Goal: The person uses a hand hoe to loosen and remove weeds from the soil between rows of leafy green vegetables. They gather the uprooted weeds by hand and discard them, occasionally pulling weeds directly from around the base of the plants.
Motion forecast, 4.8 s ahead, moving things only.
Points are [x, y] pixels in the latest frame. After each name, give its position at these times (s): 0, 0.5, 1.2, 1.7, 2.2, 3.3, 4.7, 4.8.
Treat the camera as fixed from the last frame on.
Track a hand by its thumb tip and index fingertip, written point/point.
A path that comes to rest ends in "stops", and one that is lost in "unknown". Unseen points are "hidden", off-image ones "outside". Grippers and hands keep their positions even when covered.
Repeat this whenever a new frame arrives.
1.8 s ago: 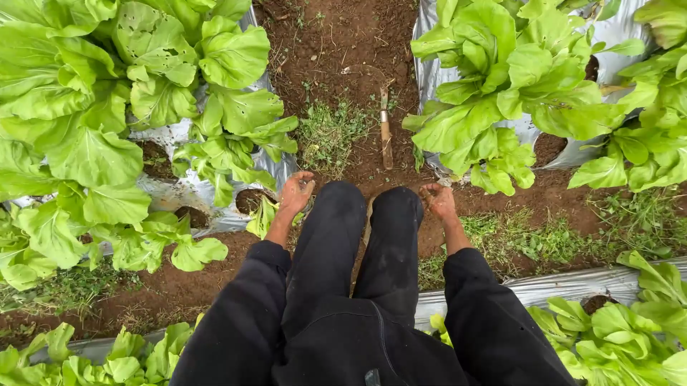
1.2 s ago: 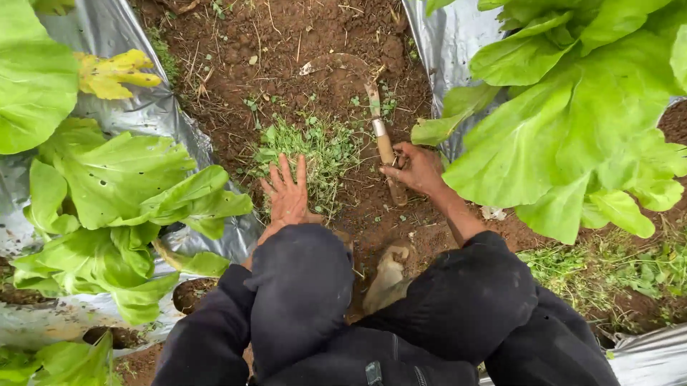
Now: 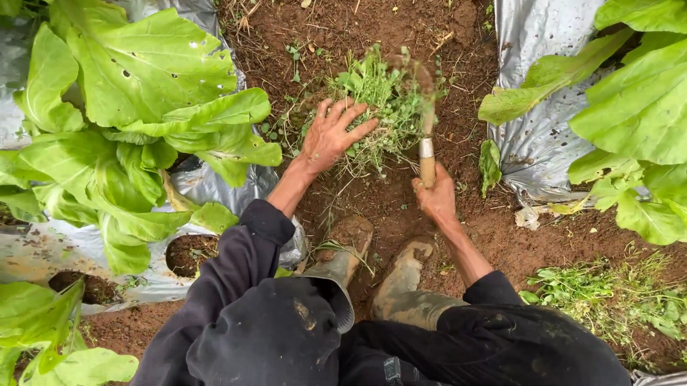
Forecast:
sickle with wooden handle: [426, 147] [425, 153] [428, 166] [424, 183] [419, 198] [438, 137] hidden hidden
bundle of small-leaved green weeds: [374, 107] [367, 113] [388, 144] [384, 139] [391, 134] [381, 82] hidden hidden
left hand: [354, 128]/[372, 123] [357, 133]/[279, 84] [380, 171]/[365, 117] [388, 163]/[335, 112] [397, 159]/[356, 115] [408, 80]/[343, 80] unknown
right hand: [413, 180]/[418, 171] [408, 185]/[416, 173] [420, 182]/[419, 190] [412, 198]/[415, 211] [414, 179]/[407, 188] [413, 77]/[414, 114] unknown

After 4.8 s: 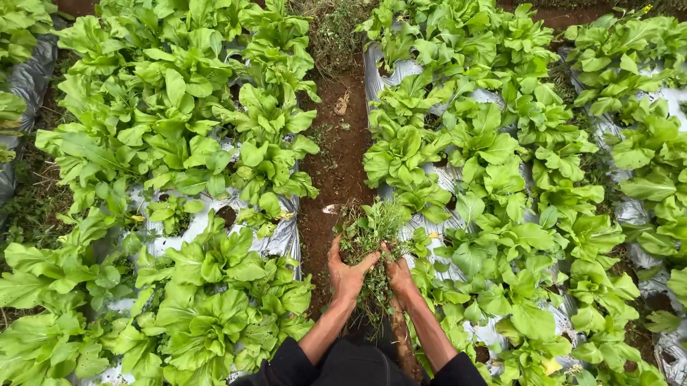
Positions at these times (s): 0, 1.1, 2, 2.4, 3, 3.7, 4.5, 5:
sickle with wooden handle: [394, 292] [374, 54] outside outside outside [336, 74] [295, 117] [298, 168]
bundle of small-leaved green weeds: [371, 236] [358, 65] outside outside [334, 5] [334, 5] hidden hidden
left hand: [381, 256]/[339, 236] outside outside outside outside outside [383, 87]/[383, 95] [402, 175]/[403, 181]
right hand: [389, 256]/[387, 266] [367, 25]/[368, 43] outside outside outside [339, 68]/[338, 79] [297, 115]/[298, 125] [299, 163]/[297, 164]

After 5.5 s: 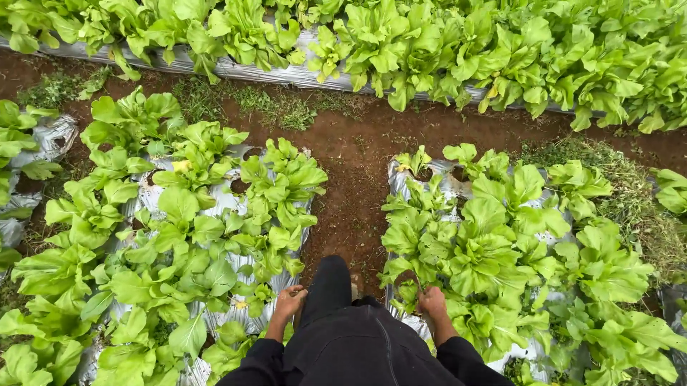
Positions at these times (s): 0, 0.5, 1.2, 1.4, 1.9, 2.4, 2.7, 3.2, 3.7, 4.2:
sickle with wooden handle: [420, 288] [414, 214] [407, 109] [404, 105] [376, 99] [360, 119] [364, 126] [372, 120] [376, 124] [374, 130]
left hand: [307, 289]/[305, 286] [320, 222]/[319, 224] [307, 134]/[311, 140] [312, 138]/[312, 146] [325, 118]/[325, 120] [339, 114]/[338, 107] [338, 113]/[334, 102] [342, 123]/[342, 121] [354, 120]/[357, 117] [340, 114]/[343, 110]
right hand: [416, 291]/[421, 297] [420, 247]/[423, 250] [403, 112]/[411, 121] [397, 109]/[408, 117] [379, 107]/[385, 106] [360, 127]/[364, 126] [363, 134]/[365, 133] [366, 127]/[367, 129] [371, 132]/[372, 134] [370, 136]/[372, 139]

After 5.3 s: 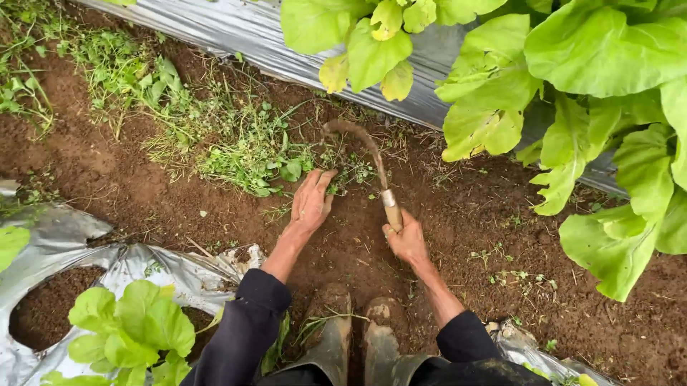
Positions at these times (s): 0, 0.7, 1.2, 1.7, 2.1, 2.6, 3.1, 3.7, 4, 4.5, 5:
sickle with wooden handle: [388, 197] [402, 209] [392, 227] [312, 191] [288, 176] [256, 126] [211, 126] [204, 108] [229, 133] [237, 157] [130, 81]
loose pile of weeds and grass: [242, 148] [242, 148] [242, 148] [229, 153] [218, 151] [216, 144] [176, 147] [168, 138] [168, 131] [174, 144] [121, 122]
left hand: [329, 195]/[335, 172] [335, 200]/[352, 173] [290, 188]/[302, 181] [255, 212]/[241, 164] [242, 193]/[231, 174] [236, 183]/[202, 150] [161, 181]/[130, 143] [190, 166]/[156, 138] [181, 151]/[129, 123] [179, 155]/[103, 116] [117, 139]/[81, 116]
right hand: [383, 228]/[385, 217] [395, 242]/[396, 240] [392, 265]/[391, 257] [325, 224]/[327, 224] [308, 206]/[310, 197] [275, 155]/[278, 154] [250, 155]/[242, 147] [237, 138]/[230, 123] [258, 164]/[254, 151] [265, 187]/[264, 180] [169, 118]/[166, 107]

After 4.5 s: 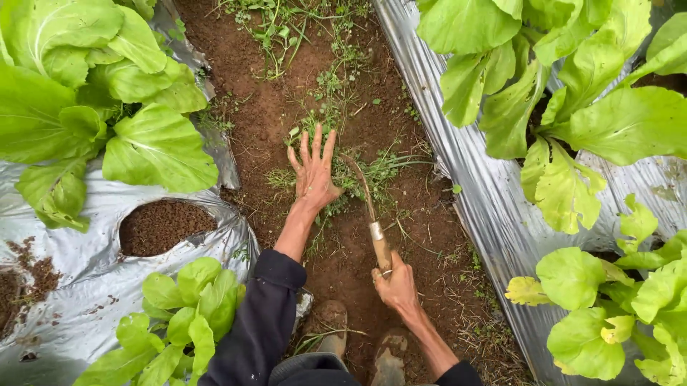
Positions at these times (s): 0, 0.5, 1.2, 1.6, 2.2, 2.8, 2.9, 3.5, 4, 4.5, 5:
sickle with wooden handle: [376, 231] [375, 130] [340, 140] [308, 75] outside outside [282, 6] [352, 20] [348, 41] [326, 43] [328, 93]
loose pile of weeds and grass: [338, 172] [316, 117] [309, 91] [293, 83] [293, 89] [275, 64] [272, 60] [288, 55] [286, 36] [268, 22] [279, 23]
left hand: [340, 190]/[332, 129] [314, 139]/[311, 106] [293, 110]/[290, 68] [284, 101]/[278, 53] [279, 99]/[289, 71] [265, 98]/[265, 67] [263, 100]/[258, 63] [261, 77]/[271, 44] [267, 61]/[269, 15] [268, 65]/[252, 20] [262, 51]/[234, 3]
right hand: [375, 273]/[378, 266] [367, 169]/[372, 160] [350, 155]/[359, 145] [326, 93]/[328, 79] [307, 20]/[313, 15] [281, 7]/[282, 3] [280, 28]/[280, 32] [348, 45]/[354, 35] [344, 60]/[349, 44] [318, 57]/[320, 45] [325, 101]/[327, 93]

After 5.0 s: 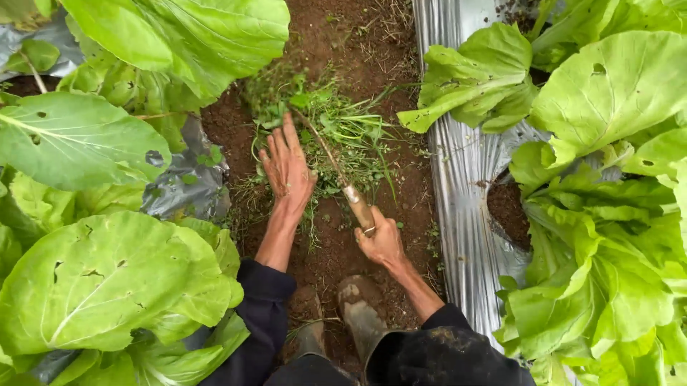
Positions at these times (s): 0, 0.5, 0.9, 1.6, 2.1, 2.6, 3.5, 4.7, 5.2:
sickle with wooden handle: [351, 194] [325, 114] [333, 105] [343, 166] stops
loose pile of weeds and grass: [327, 139] [299, 135] [301, 163] [292, 170] stops
left hand: [302, 168]/[284, 117] [297, 185]/[285, 145] [298, 198]/[289, 172] [206, 286]/[156, 257] [142, 373]/[46, 351] [120, 369]/[46, 360] [116, 359]/[101, 345] [143, 363]/[88, 360] [154, 368]/[100, 368]
right hand: [359, 232]/[363, 226] [339, 172]/[339, 174] [340, 166]/[344, 167] [341, 184]/[346, 166] [201, 288]/[196, 282] [163, 280]/[159, 278] [169, 294]/[150, 298] [164, 270]/[164, 262] [176, 293]/[170, 275]

